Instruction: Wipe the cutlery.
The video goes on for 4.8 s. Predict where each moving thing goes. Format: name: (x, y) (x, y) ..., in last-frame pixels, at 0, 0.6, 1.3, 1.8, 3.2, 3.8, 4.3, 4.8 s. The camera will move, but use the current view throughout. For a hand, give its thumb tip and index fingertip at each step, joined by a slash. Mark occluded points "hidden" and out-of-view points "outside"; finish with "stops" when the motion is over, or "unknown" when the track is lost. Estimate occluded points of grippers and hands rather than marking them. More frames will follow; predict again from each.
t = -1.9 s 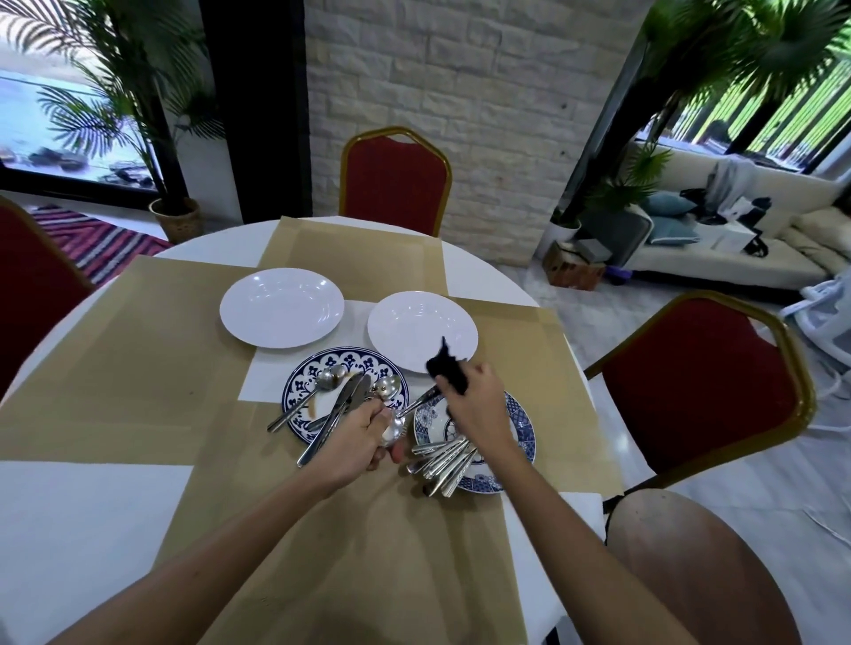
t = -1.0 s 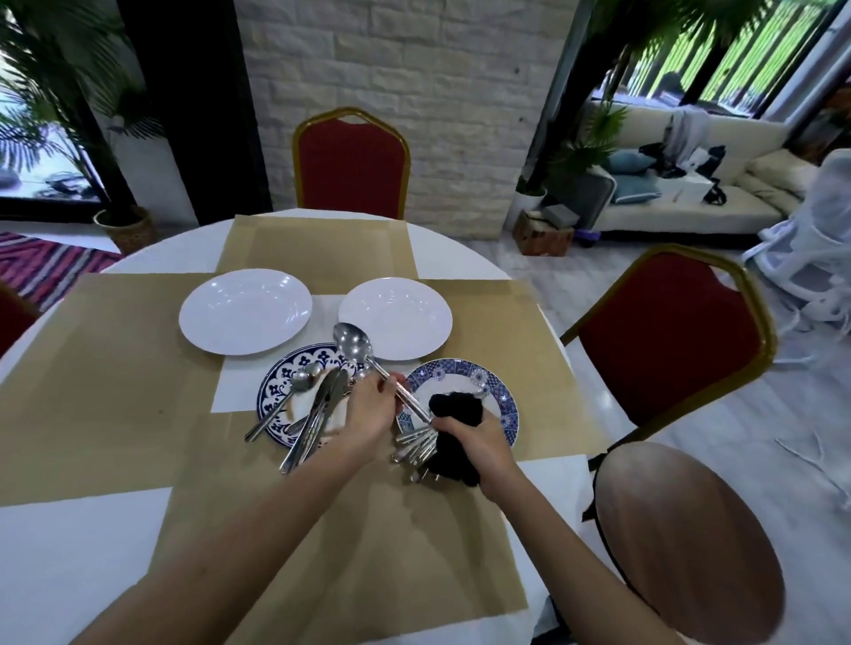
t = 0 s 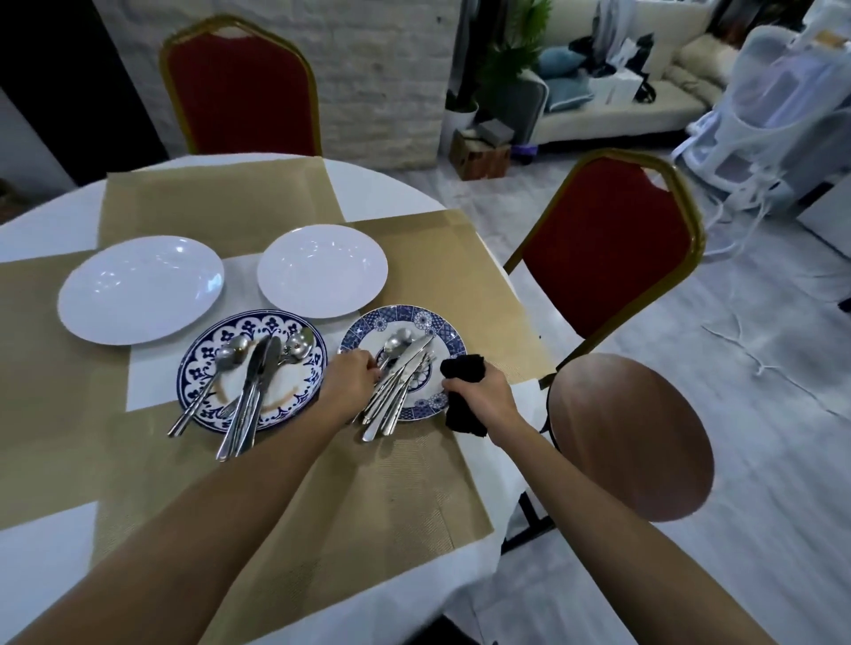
black cloth: (463, 394) (337, 361) (310, 345) (305, 308) (318, 313) (348, 306) (348, 384) (341, 422)
silver table knife: (243, 395) (228, 392) (211, 365) (250, 365) (263, 365) (274, 384) (246, 371) (234, 376)
left hand: (377, 364)/(373, 367) (223, 407)/(220, 404) (227, 387)/(237, 396) (265, 384)/(275, 394) (266, 378)/(283, 396) (252, 373)/(261, 392) (250, 356)/(203, 351) (256, 362)/(259, 358)
right hand: (442, 383)/(455, 367) (312, 356)/(329, 338) (301, 331)/(302, 315) (300, 318)/(302, 298) (312, 323)/(317, 303) (332, 332)/(337, 305) (319, 382)/(359, 378) (303, 402)/(338, 418)

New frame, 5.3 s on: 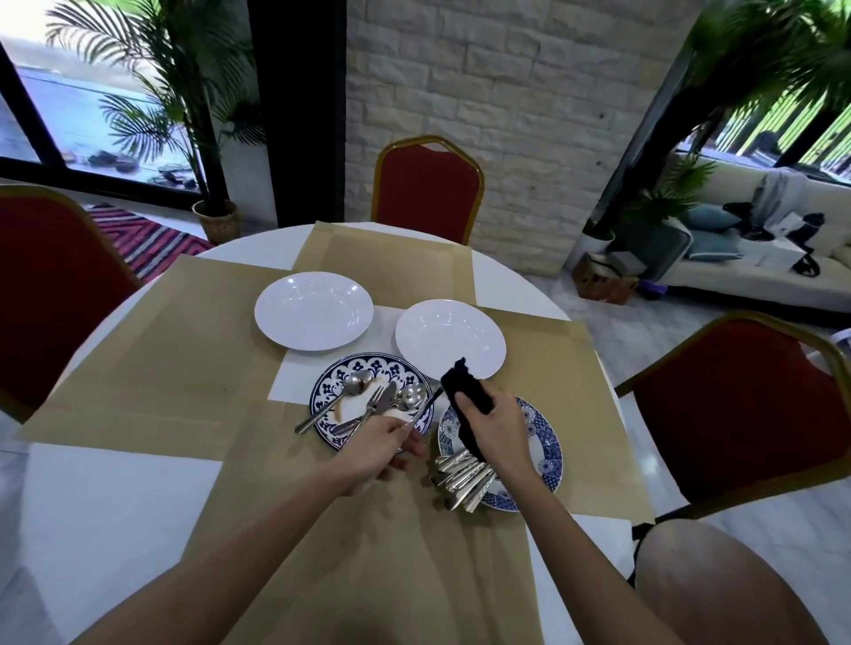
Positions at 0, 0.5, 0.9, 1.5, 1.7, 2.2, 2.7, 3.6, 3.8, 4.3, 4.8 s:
black cloth: (465, 396) (467, 377) (491, 385) (488, 387) (445, 404) (454, 409) (511, 420) (525, 489) (547, 496) (544, 502) (534, 503)
silver table knife: (419, 415) (428, 422) (437, 424) (436, 431) (432, 433) (439, 430) (439, 412) (485, 408) (482, 425) (493, 438) (494, 439)
left hand: (411, 422)/(421, 441) (418, 426)/(427, 446) (421, 433)/(428, 449) (437, 436)/(442, 443) (432, 435)/(436, 443) (432, 437)/(433, 446) (423, 410)/(421, 408) (477, 421)/(488, 425) (469, 428)/(467, 440) (478, 439)/(472, 437) (478, 446)/(470, 444)
right hand: (458, 392)/(458, 382) (462, 383)/(464, 366) (469, 370)/(489, 369) (468, 388)/(486, 372) (444, 420)/(441, 396) (454, 422)/(448, 396) (487, 398)/(491, 400) (507, 455)/(520, 460) (539, 456)/(545, 466) (537, 463)/(544, 471) (530, 468)/(540, 474)

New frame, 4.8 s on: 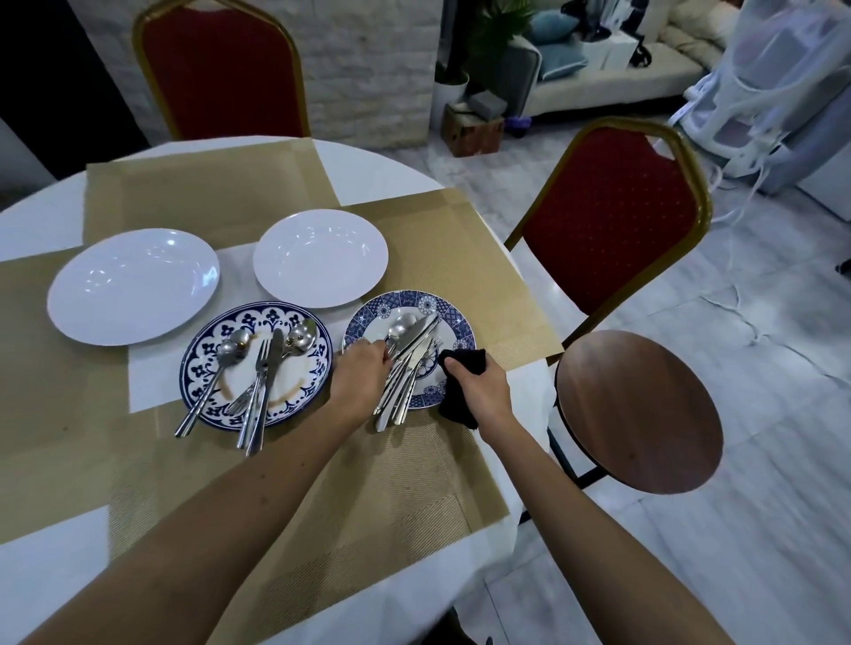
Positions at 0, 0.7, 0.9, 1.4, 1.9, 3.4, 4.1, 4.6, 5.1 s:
black cloth: (459, 386) (360, 356) (332, 361) (317, 369) (259, 319) (284, 309) (308, 287) (339, 325) (333, 377)
silver table knife: (394, 351) hidden hidden hidden (357, 371) stops
silver fork: (254, 392) (254, 392) (255, 384) (243, 380) (245, 354) (267, 352) (275, 354) (240, 312) (222, 335)
left hand: (390, 357)/(382, 358) (251, 395)/(249, 387) (257, 399)/(245, 401) (230, 395)/(228, 399) (230, 359)/(256, 372) (249, 363)/(271, 371) (255, 365)/(271, 384) (230, 346)/(176, 362) (248, 344)/(256, 344)
right hand: (445, 357)/(457, 356) (348, 345)/(354, 335) (318, 353)/(333, 334) (306, 358)/(304, 350) (244, 330)/(253, 320) (280, 326)/(277, 299) (298, 304)/(304, 282) (310, 312)/(327, 303) (304, 373)/(315, 353)

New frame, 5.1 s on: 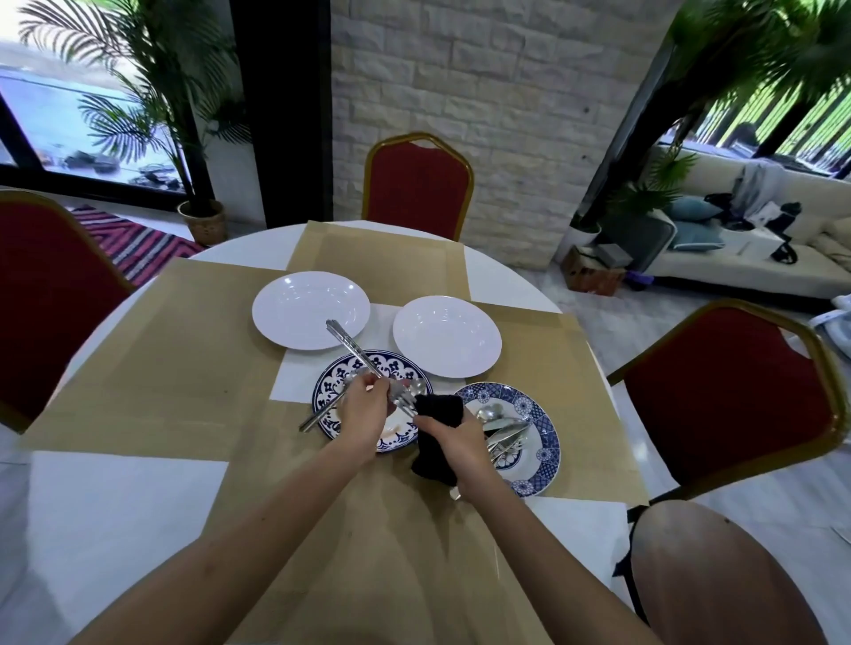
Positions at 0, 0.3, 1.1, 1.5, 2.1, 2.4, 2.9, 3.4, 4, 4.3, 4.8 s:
black cloth: (436, 432) (469, 402) (431, 380) (483, 373) (448, 377) (460, 378) (508, 402) (525, 472) (546, 492) (536, 482) (443, 429)
silver fork: (371, 366) (403, 373) (422, 385) (430, 390) (429, 402) (438, 401) (460, 385) (468, 409) (509, 452) (510, 444) (503, 446)
left hand: (384, 379)/(391, 382) (388, 383)/(397, 385) (403, 395)/(413, 400) (406, 405)/(410, 417) (416, 404)/(421, 414) (423, 405)/(425, 418) (418, 380)/(425, 390) (461, 398)/(467, 410) (503, 450)/(494, 441) (494, 436)/(480, 438) (369, 432)/(356, 420)
right hand: (417, 419)/(428, 407) (461, 383)/(466, 378) (435, 392)/(438, 373) (461, 358)/(476, 353) (438, 384)/(445, 371) (449, 386)/(459, 376) (490, 380)/(501, 375) (514, 440)/(524, 440) (543, 459)/(546, 469) (534, 448)/(539, 456) (434, 399)/(440, 410)

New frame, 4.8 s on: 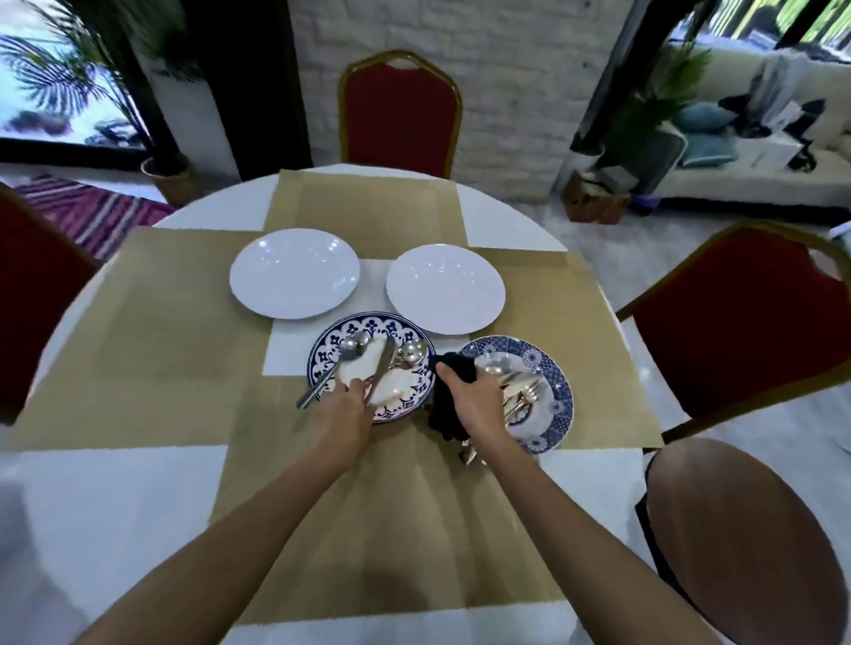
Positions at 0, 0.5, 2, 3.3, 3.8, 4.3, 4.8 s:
black cloth: (449, 394) (429, 374) (419, 355) (474, 353) (461, 408) (455, 339) (457, 336)
silver table knife: (376, 376) (365, 378) (408, 357) (407, 354) (376, 365) (412, 377) (427, 395)
left hand: (372, 402)/(357, 389) (363, 386)/(360, 390) (391, 374)/(398, 383) (375, 364)/(345, 358) (388, 362)/(390, 352) (418, 379)/(413, 382) (430, 389)/(426, 386)
right hand: (438, 363)/(445, 373) (416, 360)/(424, 347) (417, 363)/(416, 343) (458, 332)/(473, 326) (442, 385)/(454, 379) (443, 346)/(445, 329) (449, 347)/(449, 326)

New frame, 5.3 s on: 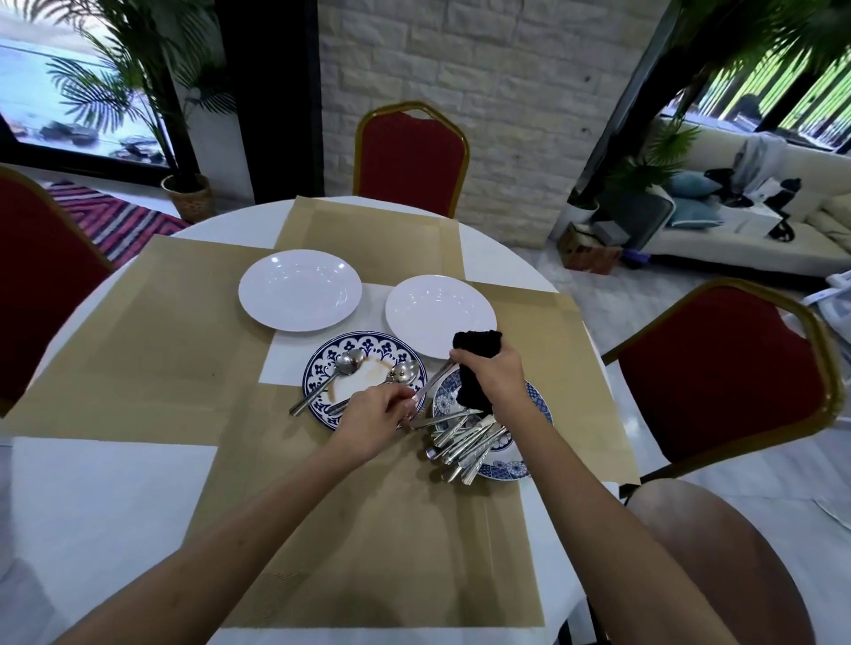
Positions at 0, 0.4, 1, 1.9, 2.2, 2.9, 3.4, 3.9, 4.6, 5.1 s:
black cloth: (475, 364) (452, 349) (434, 378) (482, 410) (477, 440) (508, 415) (564, 417) (546, 434) (456, 396) (446, 410)
silver table knife: (418, 396) (415, 390) (420, 402) (421, 355) (432, 366) (478, 432) (485, 434) (483, 427) hidden hidden
left hand: (411, 398)/(413, 391) (408, 391)/(415, 396) (408, 399)/(417, 405) (437, 375)/(441, 390) (450, 388)/(450, 388) (467, 433)/(476, 430) (472, 434)/(472, 428) (469, 434)/(467, 433) (364, 392)/(359, 385) (355, 388)/(350, 375)
right hand: (450, 352)/(470, 342) (435, 352)/(448, 343) (434, 389)/(431, 368) (466, 383)/(482, 388) (458, 414)/(470, 415) (504, 424)/(509, 410) (559, 414)/(564, 414) (529, 416)/(540, 419) (436, 392)/(450, 383) (441, 366)/(442, 382)

